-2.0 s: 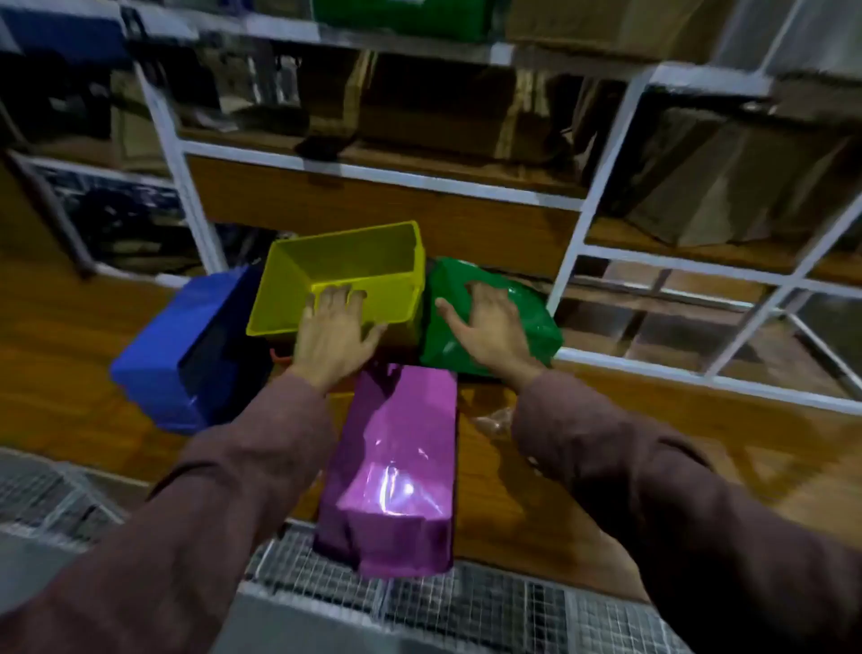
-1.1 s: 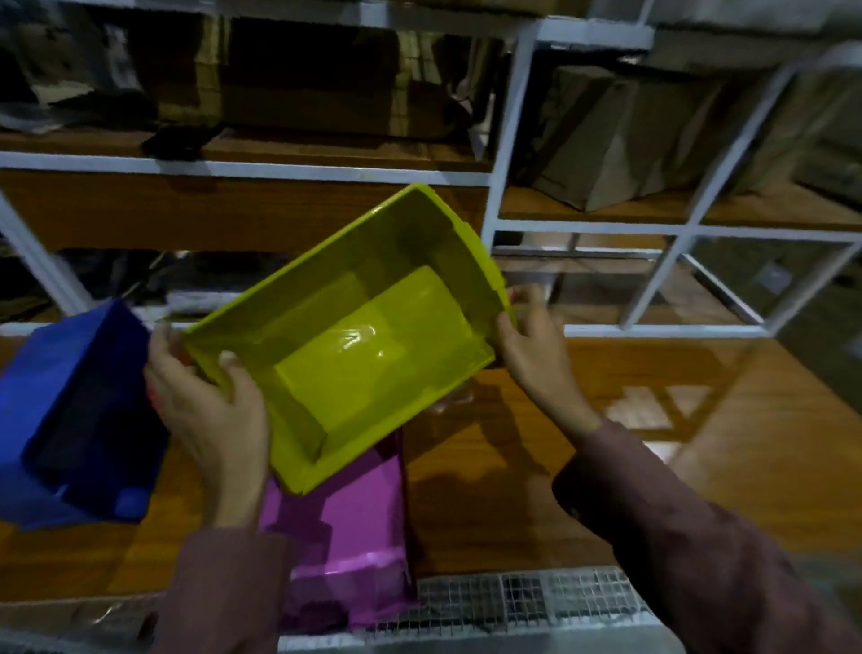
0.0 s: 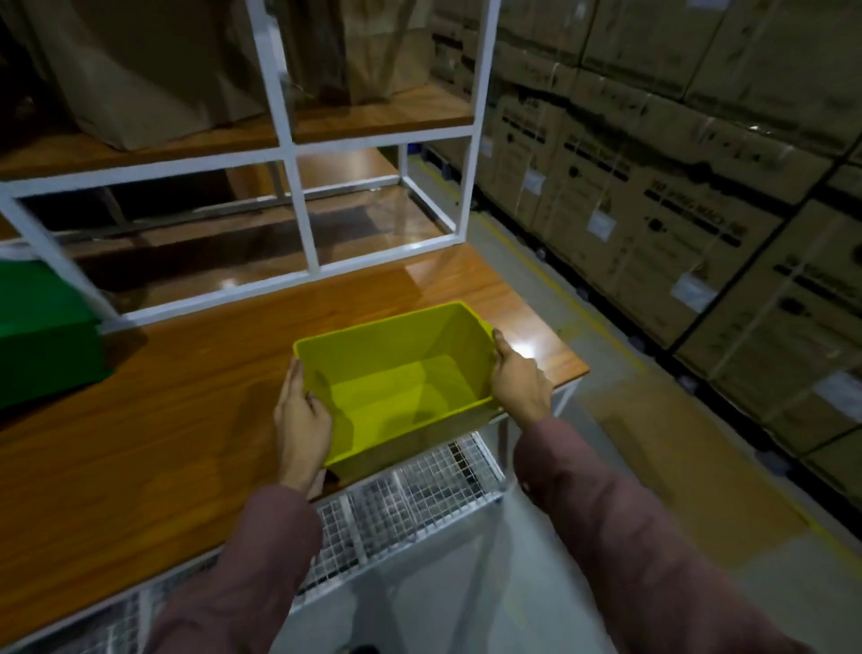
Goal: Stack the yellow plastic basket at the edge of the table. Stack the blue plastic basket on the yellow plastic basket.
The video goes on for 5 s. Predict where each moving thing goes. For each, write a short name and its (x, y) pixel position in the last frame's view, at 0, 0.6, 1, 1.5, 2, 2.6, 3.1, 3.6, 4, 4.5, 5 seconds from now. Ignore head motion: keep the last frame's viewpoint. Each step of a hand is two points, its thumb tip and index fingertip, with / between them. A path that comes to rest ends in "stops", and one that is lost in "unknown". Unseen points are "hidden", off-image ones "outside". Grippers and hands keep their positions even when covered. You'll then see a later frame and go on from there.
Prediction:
yellow plastic basket: (397, 384) (496, 316) (522, 316) (553, 330) (554, 331) (578, 368) stops
left hand: (311, 394)/(298, 359) (427, 327)/(413, 300) (447, 325)/(430, 298) (467, 342)/(449, 313) (464, 345)/(446, 317) (395, 370)/(377, 368) outside outside outside outside unknown
right hand: (499, 352)/(496, 326) (571, 294)/(569, 280) (585, 290)/(578, 277) (607, 306)/(597, 287) (611, 303)/(601, 283) (501, 321)/(512, 293) outside/(13, 533) outside outside outside outside

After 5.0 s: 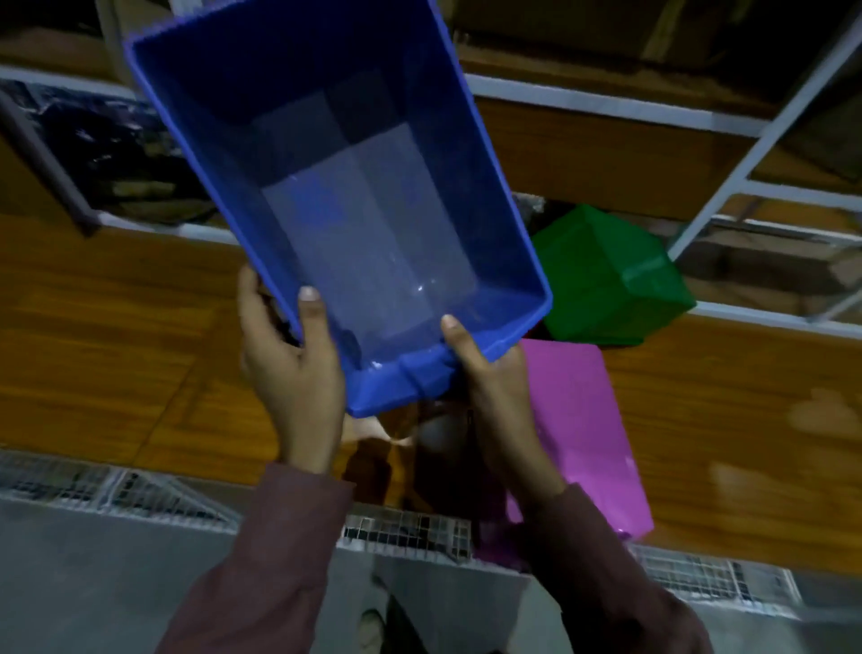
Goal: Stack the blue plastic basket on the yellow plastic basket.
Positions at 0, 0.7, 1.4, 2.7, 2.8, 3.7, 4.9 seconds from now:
blue plastic basket: (343, 202) outside outside outside outside outside outside
left hand: (309, 293)/(266, 259) outside outside outside outside outside outside
right hand: (449, 327)/(461, 309) outside outside outside outside outside outside

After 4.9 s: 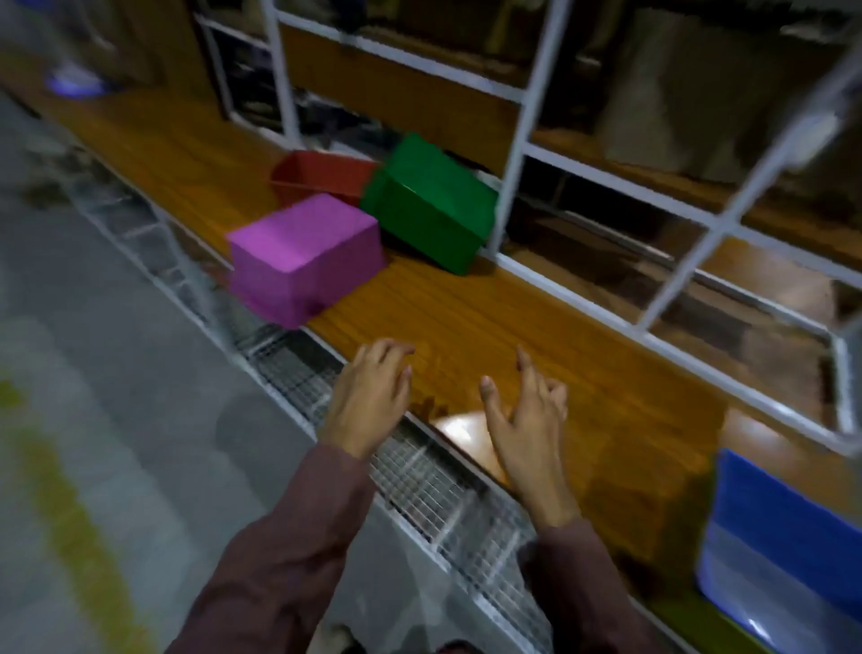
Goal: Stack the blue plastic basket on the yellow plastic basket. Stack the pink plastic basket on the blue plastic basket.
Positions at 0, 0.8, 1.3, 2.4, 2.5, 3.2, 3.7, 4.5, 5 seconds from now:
pink plastic basket: (304, 256) (304, 256) (306, 256) (232, 182) (268, 207) (501, 446) outside outside outside
left hand: (409, 365)/(412, 351) (229, 266)/(237, 258) (275, 220)/(277, 216) (221, 108)/(258, 128) (248, 123)/(284, 151) (519, 315)/(550, 312) (815, 410)/(802, 332) (774, 489)/(748, 448) (756, 488)/(750, 454)
right hand: (491, 377)/(525, 343) (304, 248)/(333, 239) (340, 239)/(351, 256) (294, 233)/(279, 224) (310, 293)/(326, 271) (861, 634)/outside outside outside outside

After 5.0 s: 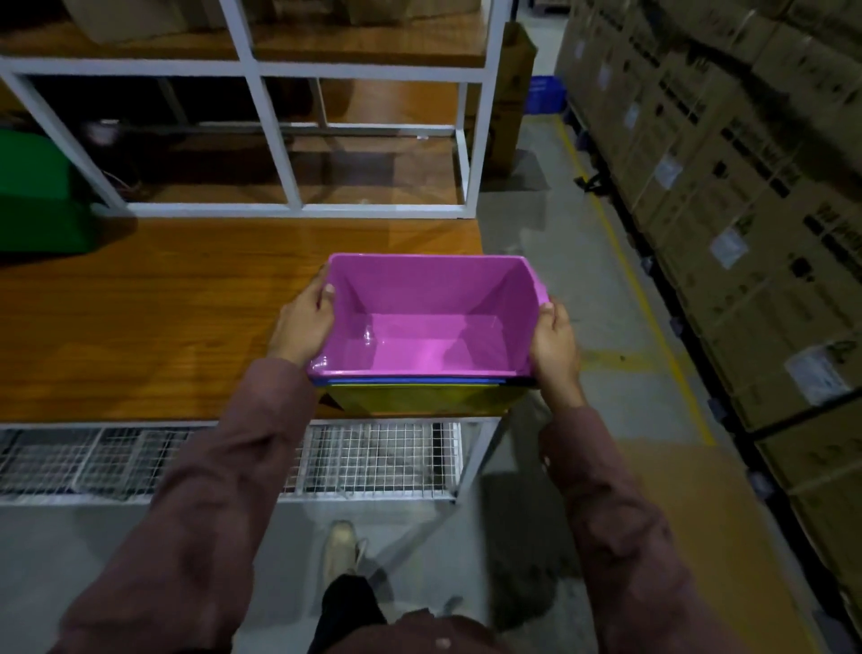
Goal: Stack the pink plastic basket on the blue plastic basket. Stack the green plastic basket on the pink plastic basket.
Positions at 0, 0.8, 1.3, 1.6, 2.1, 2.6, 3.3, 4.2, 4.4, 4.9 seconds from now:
green plastic basket: (40, 196) (40, 196) (40, 196) (40, 196) (40, 196) (40, 196) (27, 156) (23, 329) (49, 374) (153, 401)
left hand: (332, 286)/(328, 262) (321, 290)/(319, 280) (48, 300)/(55, 290) outside outside outside outside outside outside outside
right hand: (547, 305)/(541, 301) (538, 304)/(577, 299) (100, 278)/(140, 241) outside outside outside outside outside outside outside

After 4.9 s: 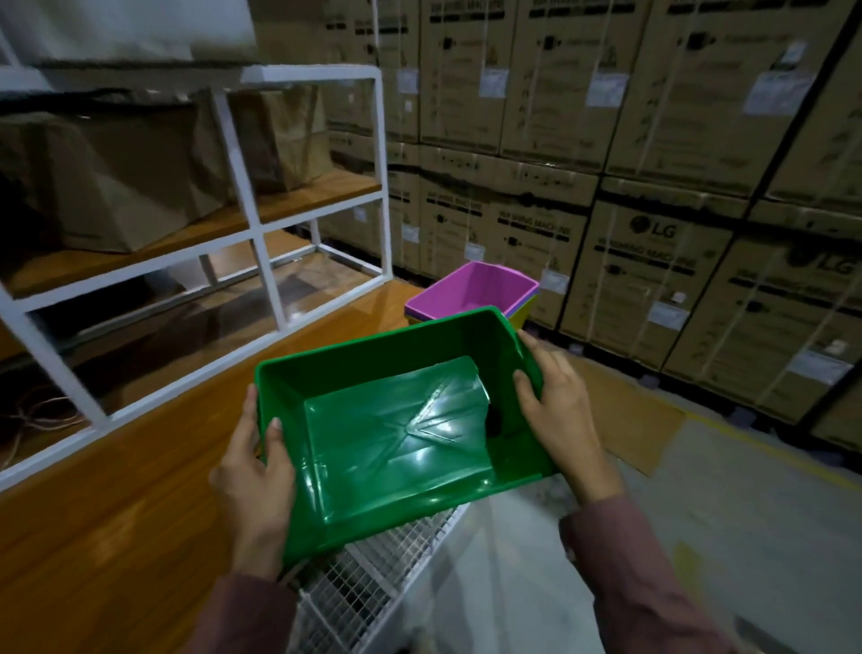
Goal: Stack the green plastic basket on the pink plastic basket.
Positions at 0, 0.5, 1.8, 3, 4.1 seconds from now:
green plastic basket: (401, 429) (469, 314) (465, 311) (464, 305) (474, 296)
left hand: (277, 427)/(246, 385) (386, 282)/(368, 254) (432, 301)/(416, 299) (427, 306)/(410, 303) (377, 398)/(357, 396)
right hand: (519, 373)/(522, 329) (553, 267)/(554, 243) (501, 263)/(491, 257) (500, 258)/(487, 254) (414, 349)/(393, 327)

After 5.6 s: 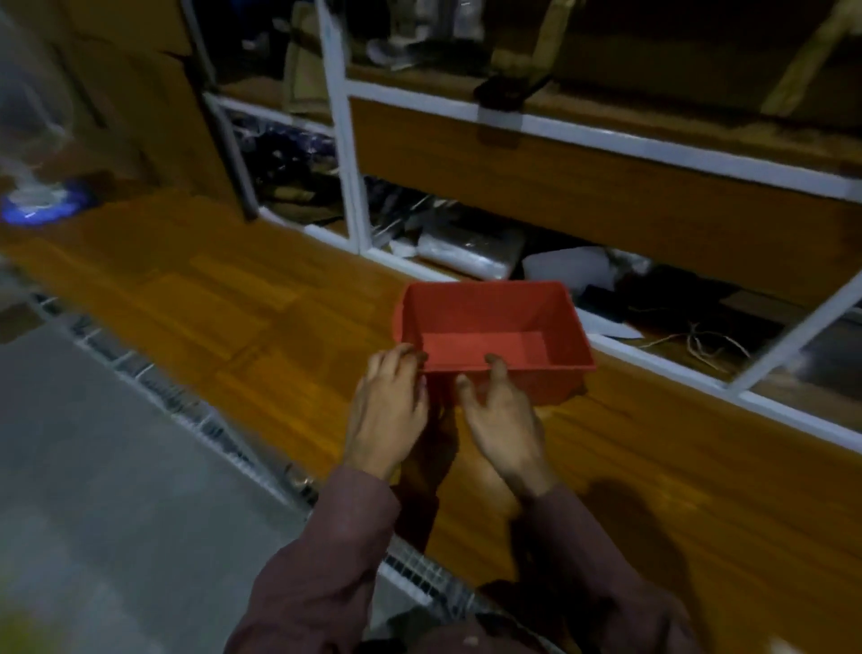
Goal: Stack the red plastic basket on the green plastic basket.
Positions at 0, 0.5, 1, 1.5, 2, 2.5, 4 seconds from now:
red plastic basket: (492, 340) (495, 340) (532, 401) (610, 512) outside hidden outside
left hand: (417, 382)/(420, 358) (471, 362)/(481, 374) (474, 376)/(479, 376) (559, 434)/(548, 381) outside unknown
right hand: (464, 375)/(487, 354) (515, 371)/(573, 376) (579, 471)/(602, 522) (728, 645)/(787, 634) unknown

